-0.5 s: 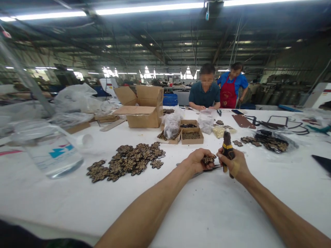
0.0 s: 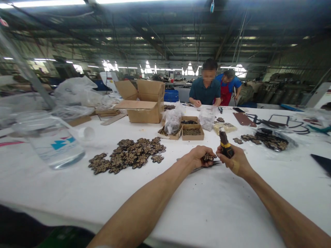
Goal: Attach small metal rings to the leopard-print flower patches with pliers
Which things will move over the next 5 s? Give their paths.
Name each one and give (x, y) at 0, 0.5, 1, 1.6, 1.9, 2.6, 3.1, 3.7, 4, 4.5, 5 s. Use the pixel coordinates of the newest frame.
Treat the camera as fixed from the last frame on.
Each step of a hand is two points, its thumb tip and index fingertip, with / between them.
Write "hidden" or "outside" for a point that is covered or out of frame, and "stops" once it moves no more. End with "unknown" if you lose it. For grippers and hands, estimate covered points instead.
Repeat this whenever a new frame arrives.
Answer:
yellow and black pliers: (226, 145) (224, 146) (225, 144) (221, 146) (222, 144) (220, 145) (220, 145) (221, 143) (221, 144) (221, 144) (233, 139)
leopard-print flower patch: (208, 158) (209, 160) (206, 154) (200, 144) (200, 142) (202, 139) (203, 138) (204, 138) (204, 138) (203, 139) (212, 146)
left hand: (214, 155)/(213, 155) (217, 157)/(215, 157) (212, 151)/(211, 151) (205, 139)/(203, 138) (204, 136)/(202, 136) (208, 137)/(206, 137) (208, 138)/(209, 140) (208, 139)/(208, 140) (208, 139)/(209, 140) (207, 139)/(208, 140) (217, 147)/(218, 148)
right hand: (218, 155)/(220, 150) (220, 156)/(220, 152) (221, 150)/(220, 151) (219, 154)/(219, 151) (219, 150)/(219, 151) (223, 152)/(220, 138) (225, 153)/(220, 137) (230, 153)/(223, 136) (231, 154)/(223, 136) (231, 153)/(222, 138) (227, 144)/(225, 143)

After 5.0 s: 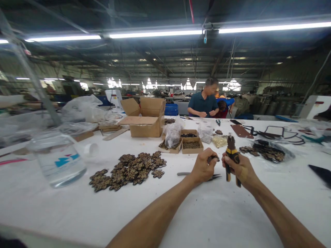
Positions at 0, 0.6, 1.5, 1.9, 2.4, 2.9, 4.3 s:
yellow and black pliers: (232, 152) (233, 153) (235, 153) (229, 158) (229, 158) (226, 159) (228, 160)
leopard-print flower patch: (213, 159) (217, 165) (217, 166) (209, 157) (207, 156) (208, 157) (209, 158)
left hand: (217, 160)/(218, 161) (221, 165)/(224, 166) (221, 166)/(222, 167) (213, 157)/(215, 158) (210, 156)/(212, 155) (211, 157)/(213, 157) (213, 159)/(215, 160)
right hand: (226, 157)/(224, 156) (225, 162)/(226, 160) (227, 160)/(228, 160) (227, 164)/(225, 155) (232, 164)/(227, 149) (231, 165)/(225, 150) (235, 165)/(227, 157)

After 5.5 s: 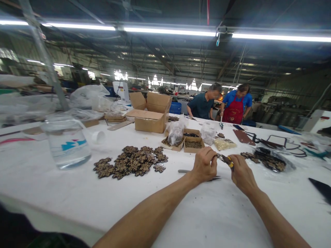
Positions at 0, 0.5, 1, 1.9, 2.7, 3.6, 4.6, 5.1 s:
yellow and black pliers: (229, 162) (229, 162) (229, 162) (239, 156) (239, 161) (231, 161) stops
leopard-print flower patch: (213, 158) (212, 158) (212, 158) (218, 164) (222, 167) (213, 158) stops
left hand: (216, 159)/(218, 159) (216, 158)/(218, 159) (215, 158)/(217, 159) (222, 164)/(224, 165) (224, 168)/(225, 169) (216, 159)/(217, 160) stops
right hand: (234, 168)/(228, 158) (234, 168)/(228, 157) (235, 167)/(229, 157) (231, 160)/(230, 159) (227, 164)/(230, 164) (229, 165)/(228, 156) (235, 168)/(229, 155) (238, 167)/(231, 157)

